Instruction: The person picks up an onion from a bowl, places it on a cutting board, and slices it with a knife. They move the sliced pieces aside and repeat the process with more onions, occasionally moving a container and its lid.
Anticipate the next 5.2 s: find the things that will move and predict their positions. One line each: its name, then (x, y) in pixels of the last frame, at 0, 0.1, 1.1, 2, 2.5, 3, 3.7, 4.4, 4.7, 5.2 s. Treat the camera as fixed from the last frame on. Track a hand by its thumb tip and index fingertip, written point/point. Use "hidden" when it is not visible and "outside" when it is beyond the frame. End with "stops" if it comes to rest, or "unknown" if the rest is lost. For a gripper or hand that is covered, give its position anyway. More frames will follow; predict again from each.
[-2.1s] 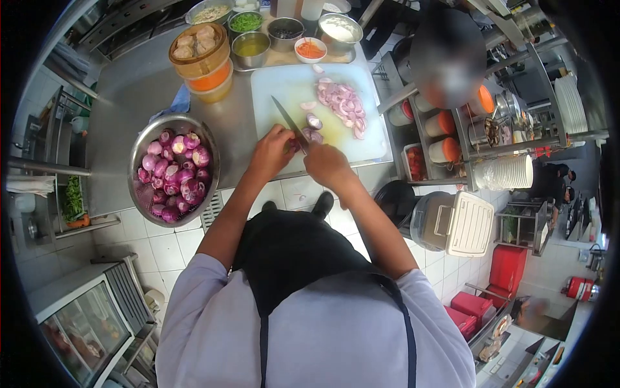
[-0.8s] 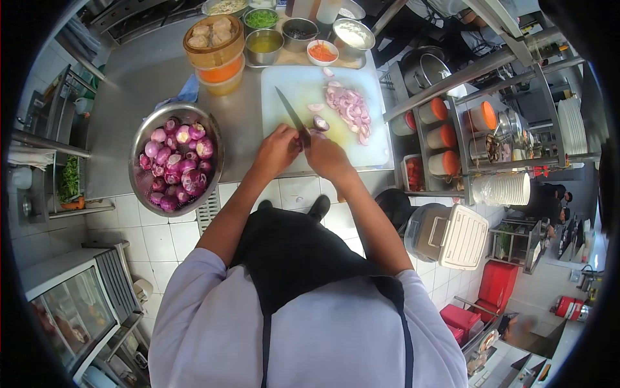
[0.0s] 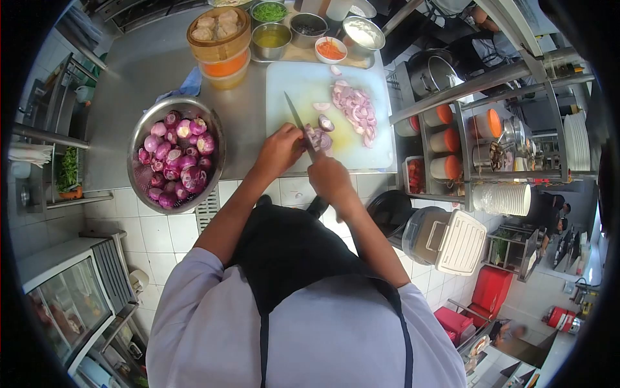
kitchen knife: (302, 131) (297, 120) (301, 124) (301, 124) (301, 130) (297, 125) (303, 118) (322, 142) (339, 108) (320, 124)
red onion half: (303, 144) (302, 143) (301, 145) (300, 146) (300, 145) (300, 144) (302, 138) (328, 132) hidden hidden
red onion half: (326, 123) (326, 123) (326, 123) (326, 123) (326, 123) (326, 123) (326, 123) (323, 90) (293, 117) (313, 143)
left hand: (301, 148)/(300, 139) (302, 147)/(301, 138) (302, 147)/(300, 139) (302, 147)/(299, 140) (303, 146)/(299, 139) (301, 146)/(298, 139) (303, 140)/(301, 128) (331, 94)/(322, 94) (296, 113)/(290, 109) (313, 148)/(316, 138)
right hand: (312, 166)/(319, 160) (308, 161)/(315, 156) (314, 157)/(320, 151) (314, 158)/(320, 154) (314, 164)/(321, 158) (311, 167)/(316, 157) (320, 158)/(323, 156) (338, 160)/(341, 156) (355, 133)/(359, 132) (331, 158)/(336, 156)

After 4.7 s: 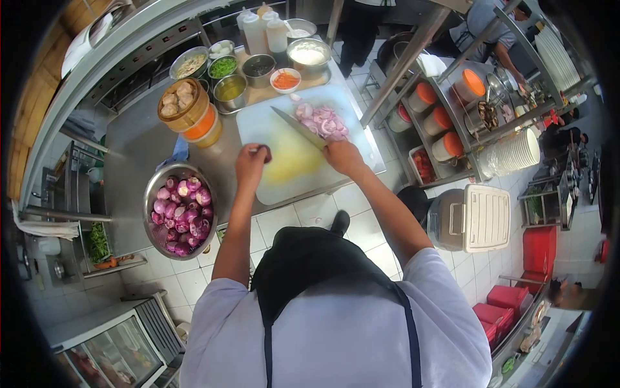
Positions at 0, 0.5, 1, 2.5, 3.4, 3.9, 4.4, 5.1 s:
kitchen knife: (303, 131) (288, 152) (286, 148) (284, 148) (282, 150) (286, 146) (290, 150) (292, 155)
red onion half: (264, 153) (286, 170) (293, 168) (290, 168) (288, 167) (285, 168) (288, 168) (292, 166)
left hand: (264, 149)/(260, 147) (287, 175)/(287, 165) (292, 173)/(293, 167) (289, 174)/(288, 167) (289, 174)/(287, 167) (287, 170)/(283, 164) (291, 172)/(290, 165) (293, 169)/(292, 163)
right hand: (325, 148)/(330, 146) (308, 178)/(312, 175) (308, 175)/(310, 172) (302, 173)/(306, 163) (301, 176)/(306, 171) (310, 165)/(315, 161) (308, 178)/(313, 178) (312, 181)/(315, 179)

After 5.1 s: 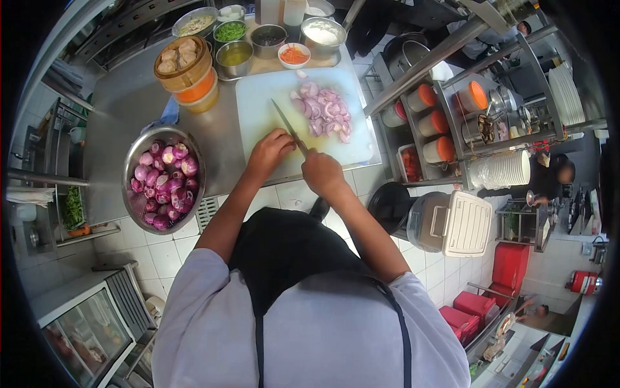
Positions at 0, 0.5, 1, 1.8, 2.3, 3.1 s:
red onion half: (292, 145) (295, 140) (293, 139) (293, 140) (293, 139) (306, 137)
left hand: (292, 148)/(293, 141) (290, 147)/(290, 140) (288, 145)/(290, 140) (288, 145)/(289, 140) (287, 145)/(288, 140) (222, 154)/(222, 141)
right hand: (310, 163)/(313, 161) (302, 158)/(306, 156) (301, 154)/(306, 152) (305, 158)/(311, 155) (302, 158)/(306, 156) (318, 162)/(323, 161)

